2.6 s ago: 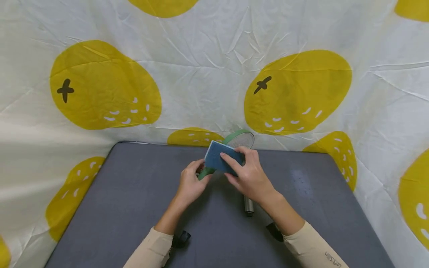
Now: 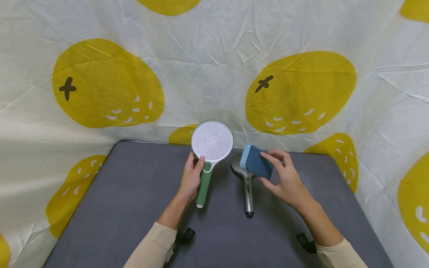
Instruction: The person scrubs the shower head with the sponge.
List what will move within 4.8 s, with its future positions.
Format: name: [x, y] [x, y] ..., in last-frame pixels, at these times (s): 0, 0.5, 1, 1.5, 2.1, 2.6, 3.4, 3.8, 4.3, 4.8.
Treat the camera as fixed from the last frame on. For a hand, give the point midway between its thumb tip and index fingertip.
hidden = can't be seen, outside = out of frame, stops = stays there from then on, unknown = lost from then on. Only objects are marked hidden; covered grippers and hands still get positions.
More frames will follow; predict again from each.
green shower head: [210, 156] [212, 157] [216, 157] [217, 153] [217, 144] [216, 151] [217, 152] [216, 154] [213, 152] [210, 149]
blue sponge: [256, 162] [257, 162] [247, 167] [235, 165] [230, 160] [228, 183] [226, 174] [234, 155] [229, 179] [227, 192]
left hand: [208, 155] [211, 156] [211, 155] [211, 152] [211, 147] [210, 145] [211, 146] [211, 148] [206, 146] [203, 144]
right hand: [265, 167] [264, 167] [256, 172] [243, 170] [237, 166] [237, 186] [235, 177] [241, 160] [238, 184] [237, 196]

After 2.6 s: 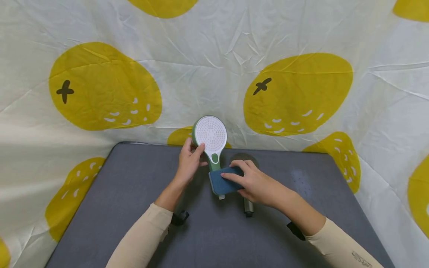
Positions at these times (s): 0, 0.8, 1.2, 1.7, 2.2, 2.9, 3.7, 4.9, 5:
green shower head: [213, 150] [214, 151] [213, 153] [211, 152] [208, 149] [210, 148] [204, 146] [201, 146] [200, 146]
blue sponge: [225, 181] [223, 173] [231, 153] [226, 177] [225, 190] [229, 150] [226, 185] [217, 165] [216, 173]
left hand: [207, 144] [208, 145] [208, 147] [203, 145] [201, 143] [203, 143] [195, 141] [192, 138] [190, 137]
right hand: [234, 185] [233, 175] [238, 158] [235, 183] [234, 194] [236, 155] [236, 190] [226, 169] [225, 176]

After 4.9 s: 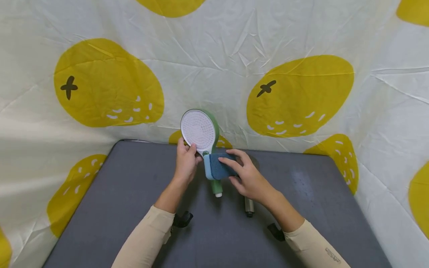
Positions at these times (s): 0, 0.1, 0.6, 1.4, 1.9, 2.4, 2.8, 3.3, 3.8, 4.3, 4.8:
green shower head: [204, 146] [203, 146] [205, 148] [196, 149] [200, 151] [204, 152] [209, 155] [211, 148] [209, 151] [209, 152] [208, 148]
blue sponge: [220, 166] [219, 174] [221, 188] [223, 191] [228, 189] [234, 178] [235, 169] [224, 164] [221, 189] [217, 180] [220, 163]
left hand: [196, 138] [193, 137] [201, 136] [200, 141] [203, 142] [199, 140] [203, 142] [207, 141] [205, 137] stops
right hand: [229, 170] [228, 177] [230, 192] [232, 195] [236, 192] [243, 182] [243, 173] [233, 168] [231, 191] [227, 181] [229, 166]

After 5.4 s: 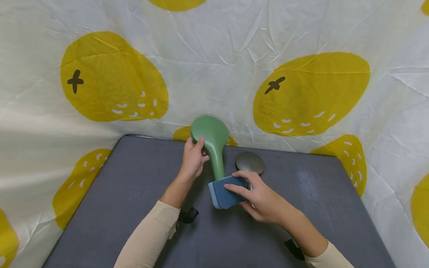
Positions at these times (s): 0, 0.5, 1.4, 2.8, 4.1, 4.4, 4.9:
green shower head: [214, 148] [216, 152] [208, 146] [207, 146] [206, 145] [207, 148] [205, 155]
blue sponge: [227, 192] [227, 174] [232, 192] [228, 182] [234, 189] [246, 185] [264, 177]
left hand: [206, 137] [207, 143] [196, 136] [195, 136] [191, 137] [194, 137] [196, 145]
right hand: [238, 195] [235, 178] [238, 194] [237, 188] [246, 193] [259, 189] [275, 183]

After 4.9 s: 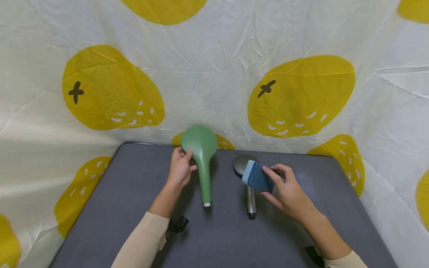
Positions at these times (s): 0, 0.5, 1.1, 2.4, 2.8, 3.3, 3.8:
green shower head: [202, 157] [206, 175] [209, 183] stops
blue sponge: [258, 176] [275, 180] [288, 176] [296, 173] stops
left hand: [192, 148] [198, 165] [202, 172] [203, 175] [204, 174] [204, 173] [201, 173]
right hand: [268, 182] [284, 186] [297, 181] [305, 177] [306, 178] [306, 178] [303, 179]

